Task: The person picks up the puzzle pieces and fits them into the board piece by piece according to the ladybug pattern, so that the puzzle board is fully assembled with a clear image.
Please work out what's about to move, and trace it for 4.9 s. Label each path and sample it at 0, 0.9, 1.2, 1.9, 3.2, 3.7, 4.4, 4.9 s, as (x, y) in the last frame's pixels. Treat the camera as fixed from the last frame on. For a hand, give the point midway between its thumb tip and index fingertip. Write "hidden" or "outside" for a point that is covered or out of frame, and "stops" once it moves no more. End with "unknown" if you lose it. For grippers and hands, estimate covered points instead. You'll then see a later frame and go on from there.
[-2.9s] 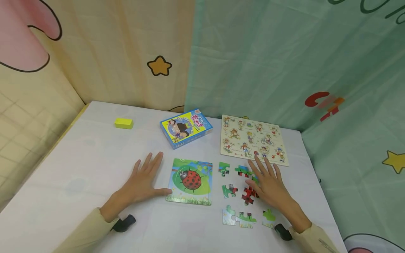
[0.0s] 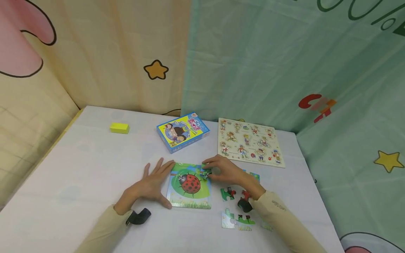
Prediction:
green corner puzzle piece with ladybug eye: (206, 174) (186, 173) (183, 173) (182, 172) stops
right hand: (204, 174) (183, 175) (181, 176) (180, 177) (208, 171) (223, 170) (235, 175) (237, 176)

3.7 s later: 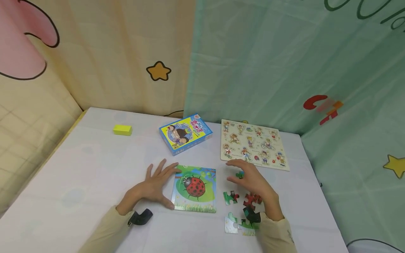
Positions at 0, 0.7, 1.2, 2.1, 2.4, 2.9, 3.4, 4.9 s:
green and blue edge puzzle piece: (241, 175) (245, 175) (245, 176) (244, 175) (236, 174) (224, 174) (207, 172) (195, 173)
right hand: (226, 173) (238, 178) (240, 179) (237, 178) (231, 178) (219, 177) (200, 177) (189, 178)

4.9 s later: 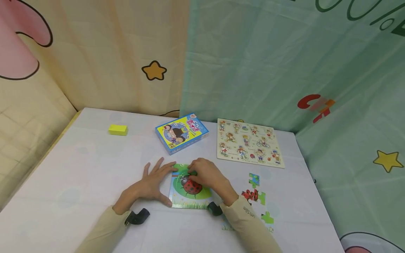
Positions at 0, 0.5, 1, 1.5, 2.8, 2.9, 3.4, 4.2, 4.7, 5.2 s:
blue and green corner puzzle piece: (254, 179) (254, 179) (254, 179) (254, 179) (254, 179) (254, 179) (249, 175) (217, 174) (208, 174) (208, 174)
right hand: (186, 177) (186, 179) (202, 174) (238, 175) (255, 184) (255, 184) (250, 178) (218, 176) (211, 176) (208, 177)

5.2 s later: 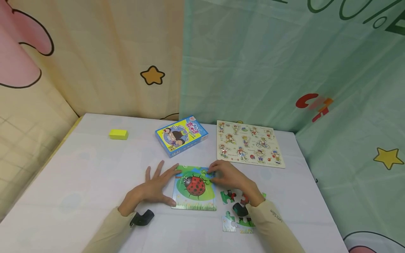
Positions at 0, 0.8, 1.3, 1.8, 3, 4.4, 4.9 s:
green edge puzzle piece with red tab: (228, 196) (228, 196) (228, 196) (228, 196) (226, 194) (185, 186) (184, 186)
right hand: (208, 178) (207, 179) (210, 181) (223, 192) (227, 197) (186, 189) (186, 192)

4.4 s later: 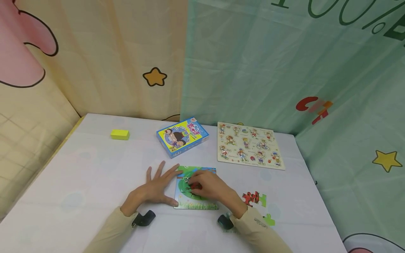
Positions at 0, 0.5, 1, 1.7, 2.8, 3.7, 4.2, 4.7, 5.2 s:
red black-spotted center puzzle piece: (248, 197) (248, 197) (248, 197) (248, 197) (249, 200) (249, 201) (249, 201) (245, 199) (230, 191)
right hand: (187, 189) (187, 193) (185, 191) (196, 189) (240, 200) (243, 204) (243, 204) (240, 201) (226, 194)

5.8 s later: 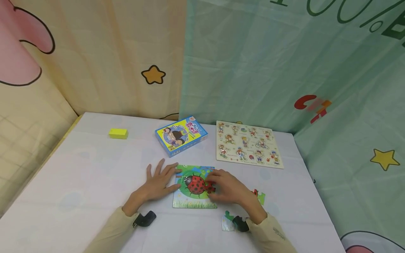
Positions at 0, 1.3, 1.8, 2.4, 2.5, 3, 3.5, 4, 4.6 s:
red black-spotted center puzzle piece: (210, 187) (197, 187) stops
right hand: (206, 190) (192, 191) (193, 189) (204, 185) (208, 184) (232, 188) (253, 195) stops

